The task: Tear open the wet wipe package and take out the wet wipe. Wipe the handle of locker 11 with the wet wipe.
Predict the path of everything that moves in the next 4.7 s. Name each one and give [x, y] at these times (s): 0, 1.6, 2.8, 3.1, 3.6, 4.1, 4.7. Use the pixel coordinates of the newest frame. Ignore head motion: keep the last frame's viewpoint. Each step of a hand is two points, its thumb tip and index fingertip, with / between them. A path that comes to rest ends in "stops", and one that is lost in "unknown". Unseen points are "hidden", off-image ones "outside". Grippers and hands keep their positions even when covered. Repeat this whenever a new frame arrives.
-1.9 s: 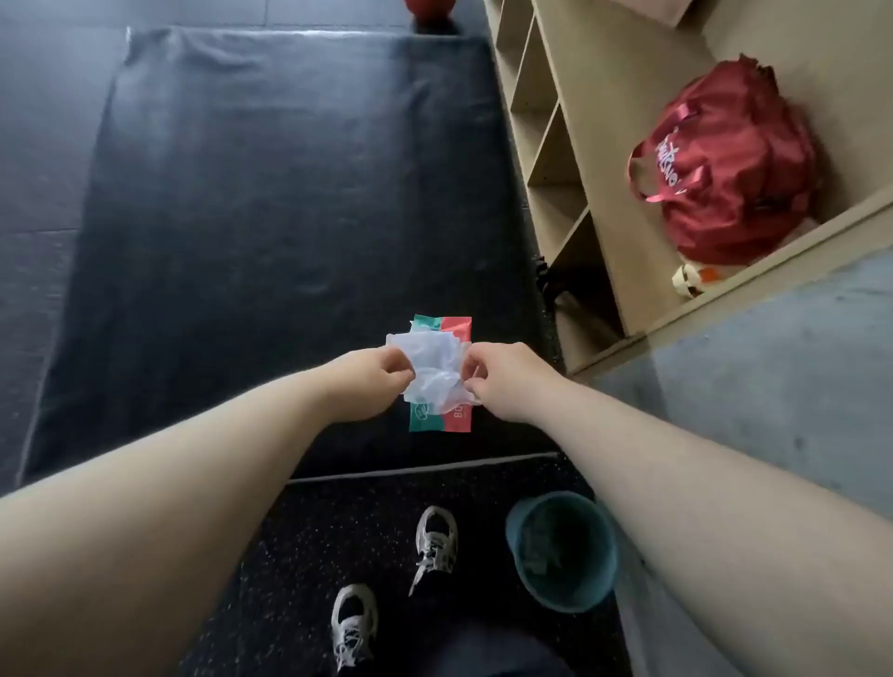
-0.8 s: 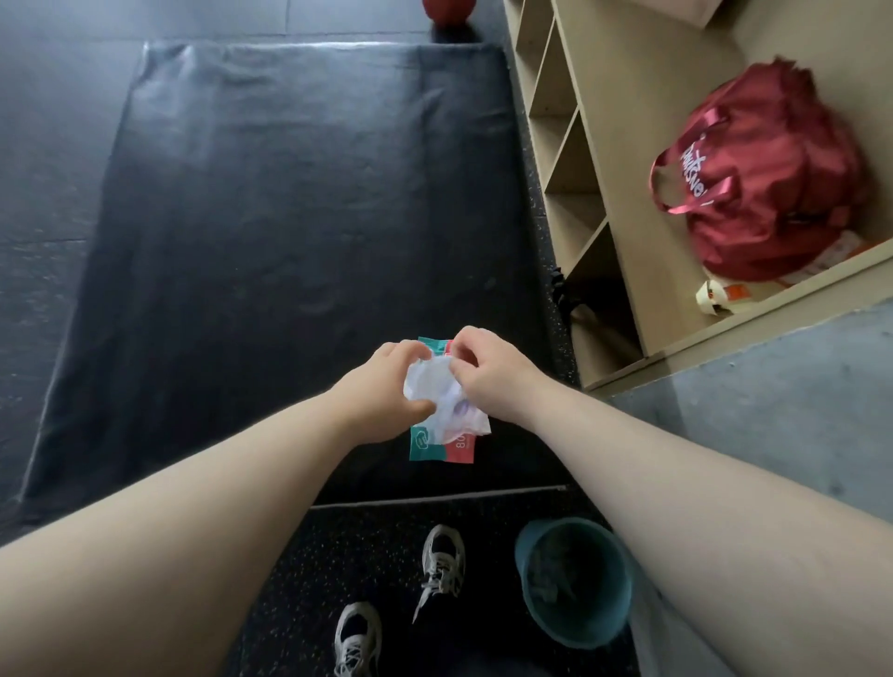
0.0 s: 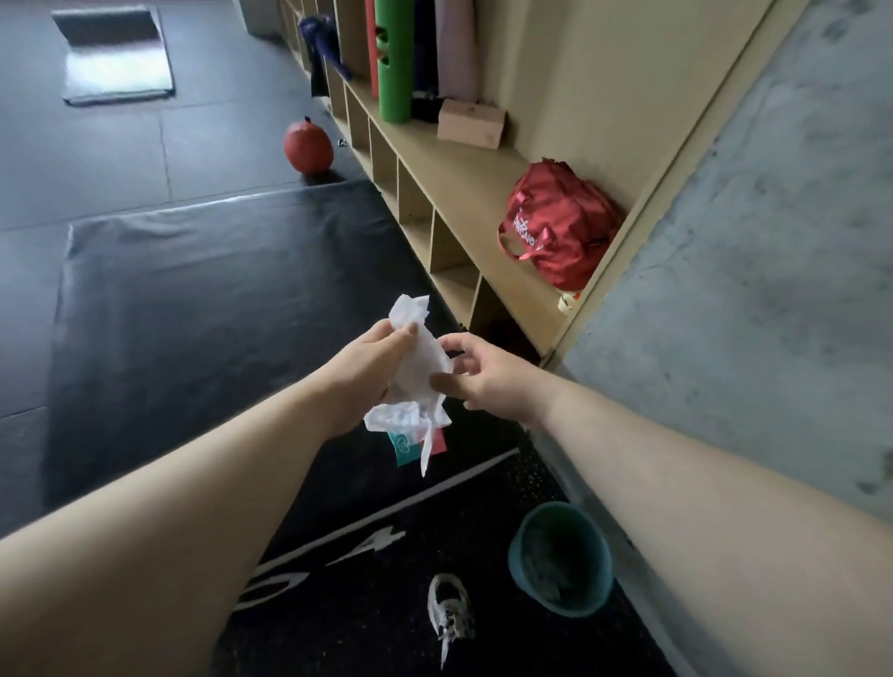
white wet wipe: [417, 370] [521, 478] hidden hidden hidden hidden hidden
left hand: [414, 321]/[426, 336] [437, 420]/[442, 414] unknown
right hand: [424, 378]/[428, 348] [533, 444]/[531, 453] unknown

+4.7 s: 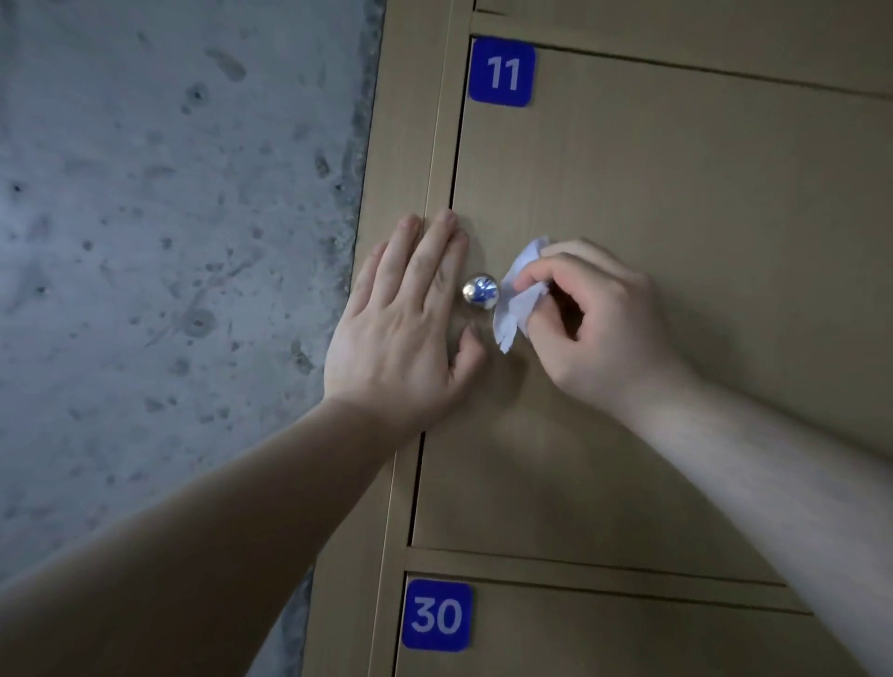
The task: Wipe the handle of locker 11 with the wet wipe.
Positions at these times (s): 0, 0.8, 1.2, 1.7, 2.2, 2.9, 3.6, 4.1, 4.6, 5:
white wet wipe: [519, 296] [476, 305] [473, 307] [486, 294] [505, 272] [509, 277] [515, 264] [471, 292] [487, 275] [473, 292]
right hand: [548, 293]/[531, 292] [472, 291]/[481, 266] [463, 289]/[475, 291] [473, 295]/[473, 272] [501, 243]/[488, 265] [508, 243]/[495, 269] [507, 227]/[501, 270] [449, 271]/[460, 297] [480, 250]/[480, 267] [444, 300]/[451, 295]

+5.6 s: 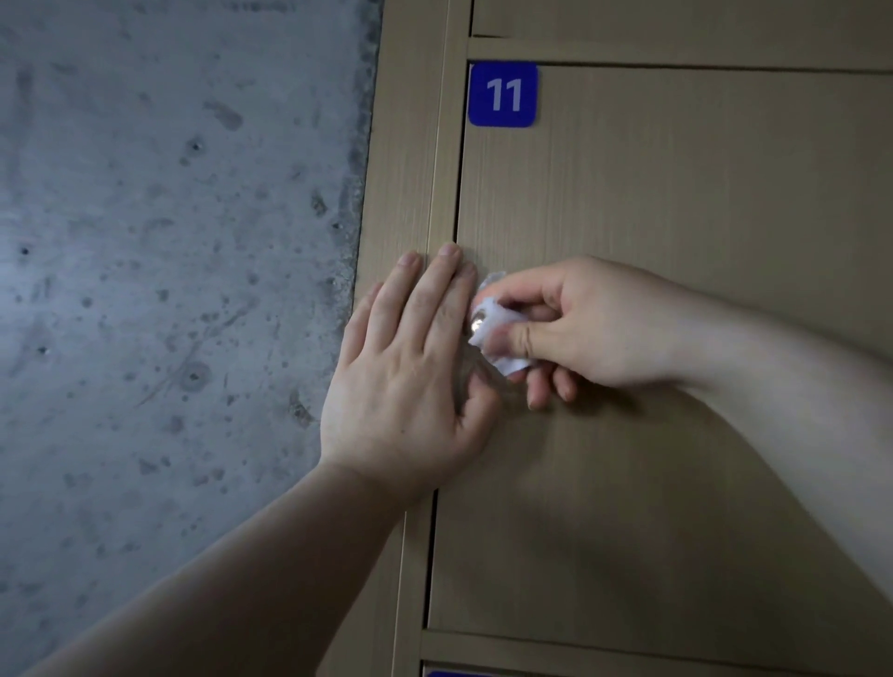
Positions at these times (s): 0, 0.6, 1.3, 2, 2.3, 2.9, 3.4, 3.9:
white wet wipe: [500, 332] [507, 312] [511, 317] [496, 326] [496, 335] [480, 317] [494, 335] [498, 339]
right hand: [476, 338]/[461, 326] [482, 312]/[470, 310] [481, 302]/[478, 323] [477, 281]/[478, 339] [485, 313]/[486, 315] [472, 283]/[475, 332] [459, 346]/[458, 327] [473, 320]/[461, 330]

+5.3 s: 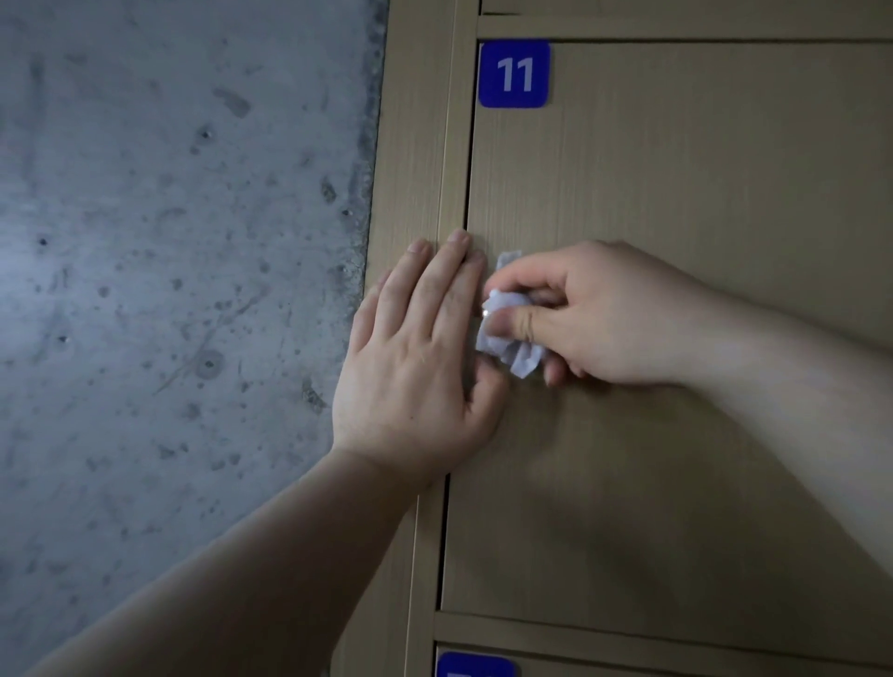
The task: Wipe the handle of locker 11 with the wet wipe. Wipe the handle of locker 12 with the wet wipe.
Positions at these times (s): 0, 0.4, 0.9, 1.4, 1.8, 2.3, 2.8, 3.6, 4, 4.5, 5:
white wet wipe: [509, 324] [500, 308] [502, 312] [499, 307] [495, 291] [494, 293] [523, 319] outside outside outside outside
left hand: [487, 345]/[466, 253] [480, 348]/[468, 254] [481, 348]/[470, 253] [481, 351]/[471, 257] [482, 350]/[473, 254] [483, 350]/[474, 251] [483, 348]/[463, 253] [772, 377]/[733, 242] outside outside outside
right hand: [481, 315]/[479, 320] [490, 257]/[510, 308] [493, 301]/[480, 312] [475, 322]/[475, 311] [483, 286]/[488, 318] [481, 272]/[491, 323] [517, 328]/[510, 328] outside outside outside outside

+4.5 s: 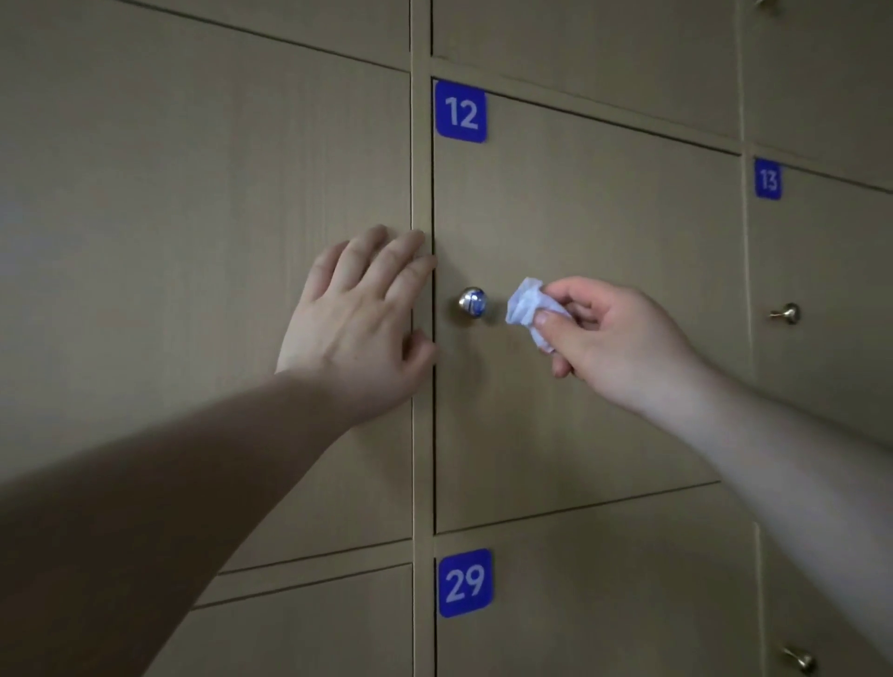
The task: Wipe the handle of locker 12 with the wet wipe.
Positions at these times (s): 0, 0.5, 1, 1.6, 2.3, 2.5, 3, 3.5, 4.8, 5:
white wet wipe: [534, 310] [504, 291] [476, 288] [484, 289] [482, 301] [487, 300] [484, 295] [470, 295] [465, 313] [466, 285]
left hand: [416, 332]/[416, 257] [427, 323]/[425, 244] [434, 329]/[430, 245] [433, 325]/[429, 243] [435, 326]/[428, 248] [435, 325]/[429, 246] [435, 323]/[427, 246] [435, 322]/[428, 247] [446, 327]/[429, 248] [444, 330]/[429, 248]
right hand: [539, 314]/[523, 318] [522, 293]/[507, 286] [478, 305]/[487, 298] [488, 298]/[487, 293] [474, 316]/[479, 315] [477, 308]/[483, 312] [478, 299]/[479, 295] [484, 291]/[466, 273] [440, 304]/[449, 304] [458, 261]/[467, 299]

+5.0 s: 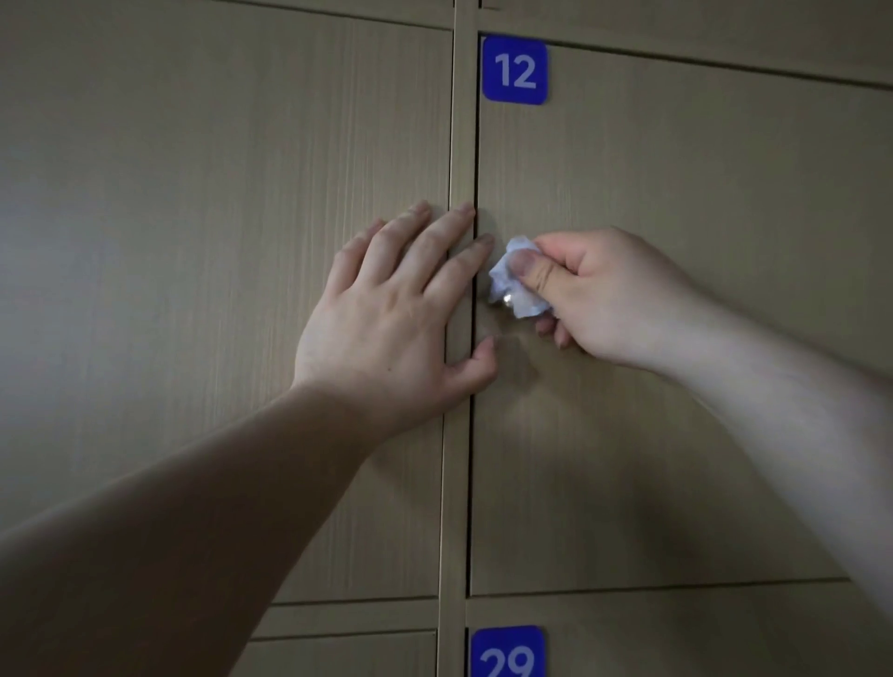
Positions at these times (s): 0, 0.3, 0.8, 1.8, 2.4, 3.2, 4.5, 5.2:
white wet wipe: [518, 278] [528, 296] [518, 279] [527, 293] [519, 291] [544, 304] [523, 286] [527, 300]
right hand: [506, 247]/[519, 296] [508, 294]/[502, 299] [509, 263]/[507, 298] [503, 285]/[500, 308] [503, 275]/[498, 298] [508, 309]/[525, 316] [514, 285]/[500, 289] [513, 281]/[498, 282]

